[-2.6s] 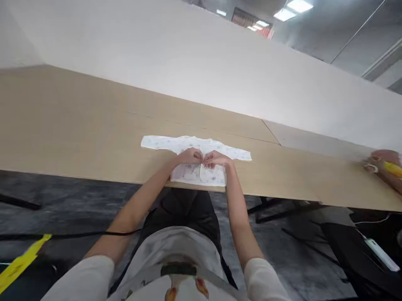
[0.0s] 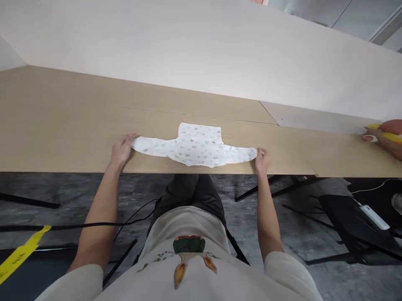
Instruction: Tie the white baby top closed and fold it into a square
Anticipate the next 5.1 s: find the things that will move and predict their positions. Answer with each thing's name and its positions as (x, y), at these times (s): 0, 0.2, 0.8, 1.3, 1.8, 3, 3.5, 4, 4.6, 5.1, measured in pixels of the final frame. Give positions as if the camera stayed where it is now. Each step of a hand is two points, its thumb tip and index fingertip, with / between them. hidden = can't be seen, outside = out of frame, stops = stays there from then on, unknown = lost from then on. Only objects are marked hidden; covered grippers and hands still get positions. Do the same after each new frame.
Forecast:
white patterned baby top: (199, 146) (199, 148) (201, 145) (202, 146) (202, 147) (198, 138) (198, 140) (198, 140) (201, 104) (197, 143)
left hand: (139, 141)/(139, 134) (145, 146)/(143, 138) (145, 146)/(144, 139) (198, 142)/(198, 132) (192, 159)/(198, 154) (177, 128)/(178, 125) (163, 131)/(164, 128) (171, 129)/(172, 130) (165, 72)/(165, 74) (179, 117)/(175, 113)

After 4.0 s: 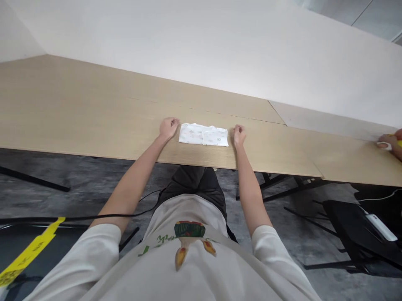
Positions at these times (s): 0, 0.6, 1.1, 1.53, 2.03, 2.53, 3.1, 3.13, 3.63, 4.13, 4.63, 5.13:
white patterned baby top: (203, 135) (211, 97) (203, 138) (201, 147) (197, 145) (202, 146) (201, 147) (201, 148) (202, 147) stops
left hand: (178, 122)/(179, 123) (180, 62)/(179, 65) (188, 110)/(184, 106) (166, 127)/(161, 125) (160, 122)/(155, 123) (202, 127)/(200, 131) (204, 130)/(205, 131) (203, 130)/(205, 132) (207, 127)/(208, 130) (204, 137)/(202, 139) (203, 137)/(200, 140) (207, 133)/(205, 137)

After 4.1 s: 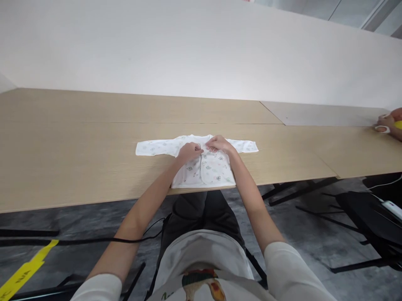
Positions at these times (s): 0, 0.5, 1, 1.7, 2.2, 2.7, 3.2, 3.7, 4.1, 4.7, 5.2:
left hand: (203, 151)/(201, 154) (202, 152)/(199, 156) (206, 148)/(204, 152) (202, 164)/(200, 166) (203, 162)/(200, 164) (202, 149)/(203, 149) (196, 143)/(199, 143) (200, 145)/(203, 144) (201, 142)/(202, 141) (200, 141)/(202, 143) (198, 141)/(200, 143)
right hand: (205, 146)/(208, 147) (206, 154)/(208, 155) (204, 152)/(210, 152) (205, 166)/(207, 166) (205, 164)/(207, 164) (208, 142)/(210, 148) (203, 145)/(204, 145) stops

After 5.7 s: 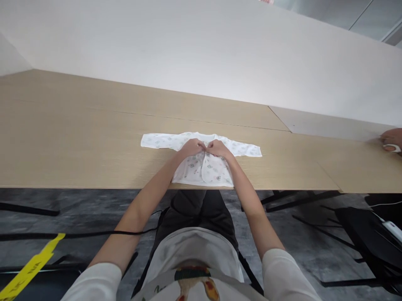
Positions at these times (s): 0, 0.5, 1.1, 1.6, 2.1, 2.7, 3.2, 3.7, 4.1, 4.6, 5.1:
left hand: (200, 148)/(206, 150) (206, 151)/(208, 151) (207, 148)/(207, 145) (204, 150)/(205, 149) (207, 161)/(207, 162) stops
right hand: (205, 150)/(212, 154) (210, 151)/(212, 153) (206, 150)/(209, 153) (208, 151)/(212, 153) (207, 164)/(212, 164) (209, 163)/(209, 164) stops

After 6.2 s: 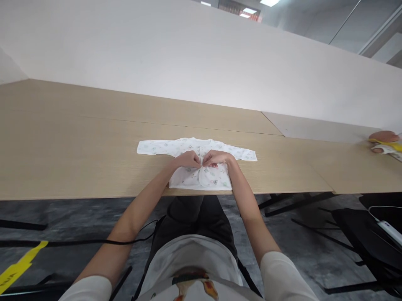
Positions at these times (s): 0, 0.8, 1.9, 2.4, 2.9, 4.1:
white patterned baby top: (200, 165) (201, 164) (195, 147) (197, 162) (196, 164) (198, 166)
left hand: (199, 167)/(197, 169) (204, 155)/(207, 152) unknown
right hand: (204, 167)/(205, 168) (212, 210)/(178, 212) (238, 140)/(240, 141) (250, 163)/(252, 167) (268, 167)/(265, 166) (173, 201)/(169, 188)

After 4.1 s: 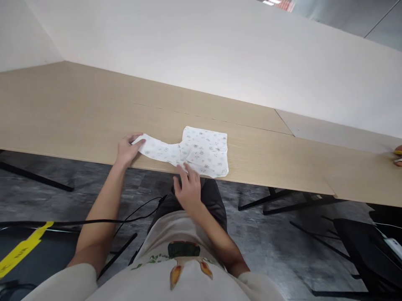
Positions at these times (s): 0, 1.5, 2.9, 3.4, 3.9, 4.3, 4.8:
white patterned baby top: (202, 152) (203, 152) (203, 143) (203, 142) (202, 141) (215, 114) (212, 151)
left hand: (146, 140)/(144, 134) (177, 165)/(183, 163) (171, 130)/(175, 128) (185, 131)/(184, 131) (185, 133)/(183, 132) (189, 89)/(186, 89) (195, 123)/(191, 119)
right hand: (176, 178)/(174, 166) (228, 172)/(221, 170) (239, 136)/(238, 133) (226, 137)/(223, 136) (222, 138)/(223, 138) (255, 101)/(255, 105) (237, 129)/(241, 130)

